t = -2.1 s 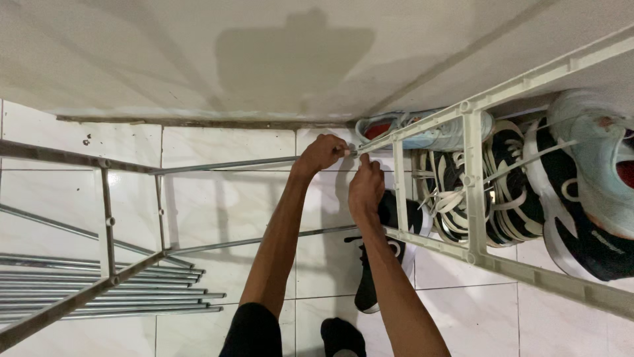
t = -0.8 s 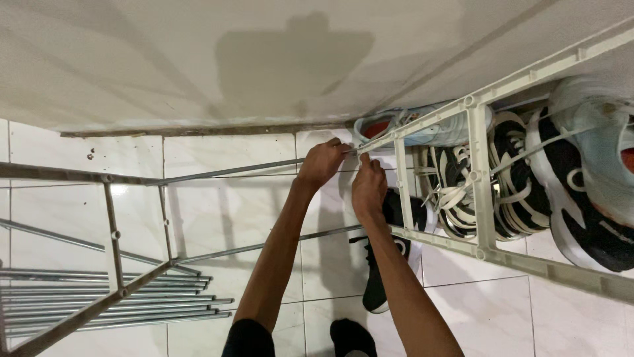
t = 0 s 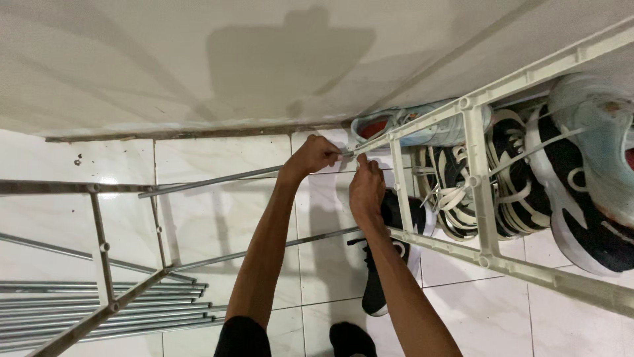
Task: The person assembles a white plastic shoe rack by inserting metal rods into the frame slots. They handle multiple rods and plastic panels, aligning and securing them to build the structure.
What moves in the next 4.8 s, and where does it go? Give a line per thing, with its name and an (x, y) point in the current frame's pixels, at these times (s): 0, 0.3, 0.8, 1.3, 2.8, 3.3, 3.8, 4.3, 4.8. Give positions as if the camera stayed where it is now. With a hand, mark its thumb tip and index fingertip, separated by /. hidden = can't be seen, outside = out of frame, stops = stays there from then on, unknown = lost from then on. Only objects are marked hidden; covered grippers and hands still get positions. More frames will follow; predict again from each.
grey metal rod: (246, 175) (248, 169) (250, 172) (248, 169) (246, 176) (216, 188) (232, 188) (224, 219) (249, 241)
white plastic ladder-shaped side panel: (479, 181) (479, 182) (474, 182) (484, 180) (475, 185) (495, 173) (464, 164) (442, 121) (442, 121)
left hand: (340, 158)/(340, 158) (338, 159)/(340, 150) (340, 156)/(334, 157) (343, 161)/(343, 152) (332, 163)/(341, 153) (304, 151)/(301, 158) (322, 162)/(321, 160) (316, 189)/(319, 182) (289, 234)/(291, 228)
right hand: (360, 168)/(361, 156) (360, 169)/(361, 159) (359, 170)/(360, 154) (362, 168)/(362, 157) (361, 173)/(360, 155) (363, 170)/(360, 155) (355, 169)/(358, 158) (326, 198)/(324, 179) (353, 212)/(351, 203)

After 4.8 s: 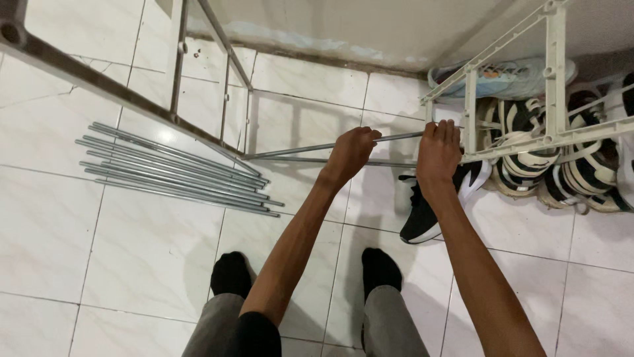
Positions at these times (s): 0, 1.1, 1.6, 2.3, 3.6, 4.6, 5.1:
grey metal rod: (335, 146) (183, 163) hidden hidden hidden hidden hidden
grey metal rod: (352, 162) (352, 162) (352, 162) (329, 162) (331, 165) stops
white plastic ladder-shaped side panel: (179, 48) (179, 48) (179, 48) (174, 69) (139, 58) (141, 52) (141, 48)
left hand: (374, 142)/(377, 137) (209, 174)/(212, 167) (199, 178)/(201, 166) (230, 159)/(223, 146) (230, 162)/(227, 160) stops
right hand: (433, 139)/(433, 129) (269, 184)/(263, 180) (251, 184)/(243, 182) (249, 167)/(243, 153) (247, 162)/(253, 157) (248, 156)/(257, 161) (249, 164)/(250, 160)

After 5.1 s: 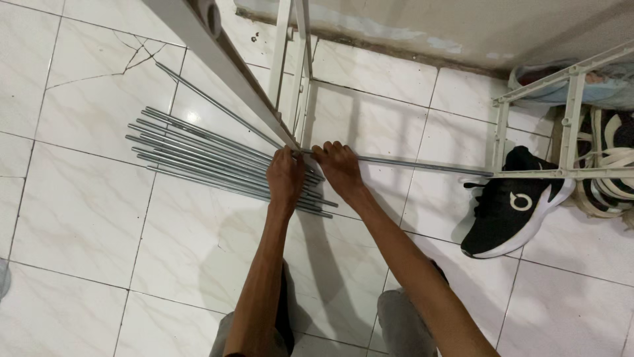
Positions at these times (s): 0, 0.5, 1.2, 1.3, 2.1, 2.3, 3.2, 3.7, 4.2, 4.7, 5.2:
white plastic ladder-shaped side panel: (253, 30) (245, 35) (253, 31) (251, 34) (246, 32) (246, 29) (255, 25) (240, 20) (233, 13) outside outside
left hand: (299, 155)/(296, 153) (300, 155)/(296, 152) (300, 158)/(297, 155) (301, 157)/(297, 157) (300, 153)/(295, 152) (298, 153)/(293, 148) (297, 152)/(292, 151) (293, 152)/(289, 149) (292, 153)/(290, 145) (276, 149)/(275, 138) (283, 147)/(282, 139)
right hand: (315, 157)/(317, 153) (314, 153)/(321, 155) (315, 161)/(311, 153) (318, 163)/(313, 156) (312, 152)/(315, 154) (317, 154)/(327, 148) (316, 152)/(329, 157) (312, 154)/(327, 156) (312, 154)/(332, 162) (321, 158)/(335, 161) (348, 133)/(345, 121)

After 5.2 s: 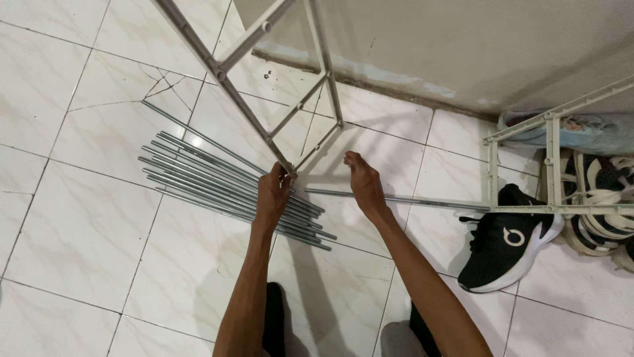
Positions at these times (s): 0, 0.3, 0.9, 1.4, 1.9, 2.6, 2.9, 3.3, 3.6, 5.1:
grey metal rod: (398, 199) (398, 199) (398, 199) (398, 199) (398, 199) (387, 189) (387, 181) (370, 176) (370, 187) (375, 191)
white plastic ladder-shaped side panel: (263, 25) (320, 34) (446, 36) (437, 40) (440, 26) (429, 18) stops
white plastic ladder-shaped side panel: (553, 162) (553, 162) (553, 162) (553, 162) (553, 162) outside outside outside outside outside
left hand: (289, 175)/(289, 167) (301, 174)/(301, 168) (335, 135)/(340, 127) (347, 125)/(347, 121) (356, 134)/(347, 121) (401, 192)/(405, 188) (396, 192)/(400, 189) (426, 204)/(419, 197) (425, 203)/(415, 199) (436, 208)/(424, 206)
right hand: (350, 164)/(348, 153) (379, 151)/(379, 139) (420, 136)/(423, 139) (423, 132)/(427, 135) (422, 144)/(437, 135) (465, 200)/(469, 212) (474, 203)/(484, 197) (474, 204)/(482, 200) (475, 203)/(482, 198) (468, 204)/(471, 204)

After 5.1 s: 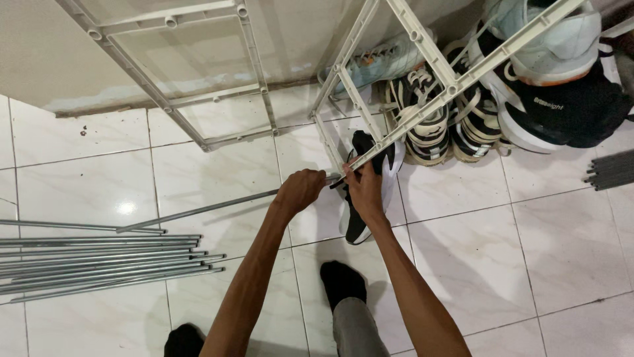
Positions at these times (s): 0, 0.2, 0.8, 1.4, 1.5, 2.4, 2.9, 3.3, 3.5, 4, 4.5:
grey metal rod: (228, 203) (232, 205) (225, 209) (230, 215) (230, 214) (229, 224) (227, 211) (221, 229) (235, 216) (244, 218) (225, 216)
white plastic ladder-shaped side panel: (420, 37) (421, 36) (436, 38) (415, 36) (428, 36) (425, 38) (439, 36) (438, 47) (429, 39) (420, 44) (408, 51)
left hand: (325, 181)/(315, 184) (329, 180)/(318, 185) (324, 186)/(320, 181) (328, 180)/(321, 187) (327, 185)/(319, 186) (329, 180)/(326, 188) (316, 189)/(317, 182) (304, 172)/(305, 183) (310, 176)/(306, 186) (313, 182)/(312, 178) (292, 173)/(292, 168)

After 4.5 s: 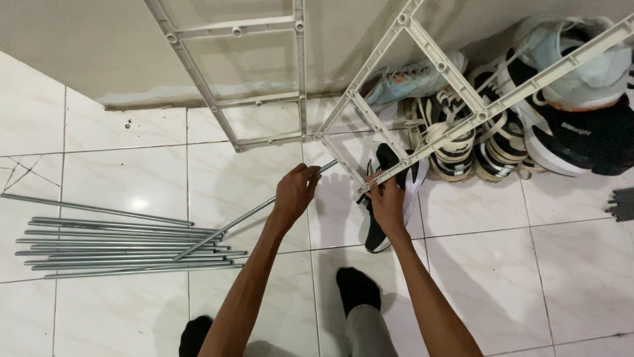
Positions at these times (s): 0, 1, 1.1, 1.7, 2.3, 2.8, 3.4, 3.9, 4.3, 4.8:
grey metal rod: (256, 210) (184, 246) (185, 246) (183, 221) (150, 211) (121, 218) hidden hidden hidden hidden
white plastic ladder-shaped side panel: (444, 66) (225, 73) (225, 69) (259, 46) (235, 46) stops
bunch of grey metal rods: (129, 245) (129, 245) (129, 245) (129, 245) (129, 245) (129, 245) (126, 241) (117, 243) (124, 236) (134, 230)
left hand: (318, 175)/(318, 171) (240, 181)/(238, 172) (239, 180)/(237, 171) (245, 175)/(245, 166) (232, 201)/(238, 196) (169, 225)/(169, 212) (171, 228)/(168, 213) (207, 258)/(190, 214) (203, 266)/(185, 217) (217, 242)/(194, 210)
right hand: (370, 181)/(373, 177) (311, 159)/(308, 151) (309, 157)/(308, 150) (305, 145)/(311, 144) (238, 204)/(237, 197) (199, 222)/(200, 219) (192, 225)/(195, 217) (198, 235)/(204, 218) (193, 263)/(186, 223) (215, 241)/(205, 216)

